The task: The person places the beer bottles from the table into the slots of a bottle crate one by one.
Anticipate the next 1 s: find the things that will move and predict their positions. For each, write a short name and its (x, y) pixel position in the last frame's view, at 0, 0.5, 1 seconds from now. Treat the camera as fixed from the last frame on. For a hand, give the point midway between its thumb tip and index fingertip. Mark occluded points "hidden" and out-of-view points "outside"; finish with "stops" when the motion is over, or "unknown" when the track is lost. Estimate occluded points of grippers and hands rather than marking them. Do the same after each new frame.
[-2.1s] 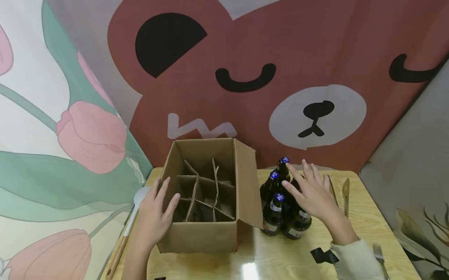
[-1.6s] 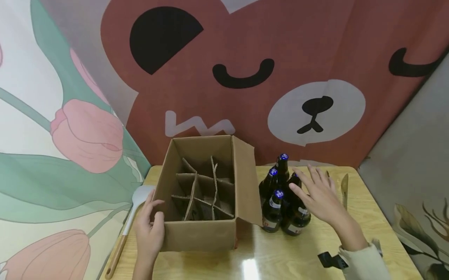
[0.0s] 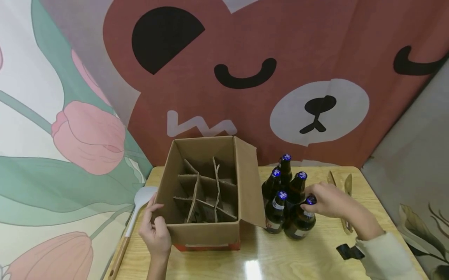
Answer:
brown beer bottle with blue cap: (301, 220) (311, 202) (310, 189)
right hand: (306, 206) (320, 186) (321, 168)

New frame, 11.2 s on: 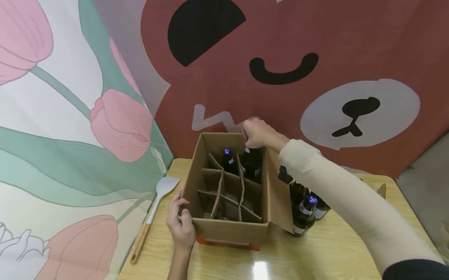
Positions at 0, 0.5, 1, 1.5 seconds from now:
right hand: (252, 142) (251, 156) (247, 161) (265, 150)

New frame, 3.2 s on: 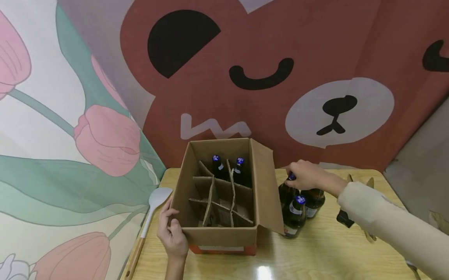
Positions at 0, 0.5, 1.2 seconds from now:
brown beer bottle with blue cap: (288, 192) (289, 189) (296, 166)
right hand: (292, 184) (294, 178) (305, 147)

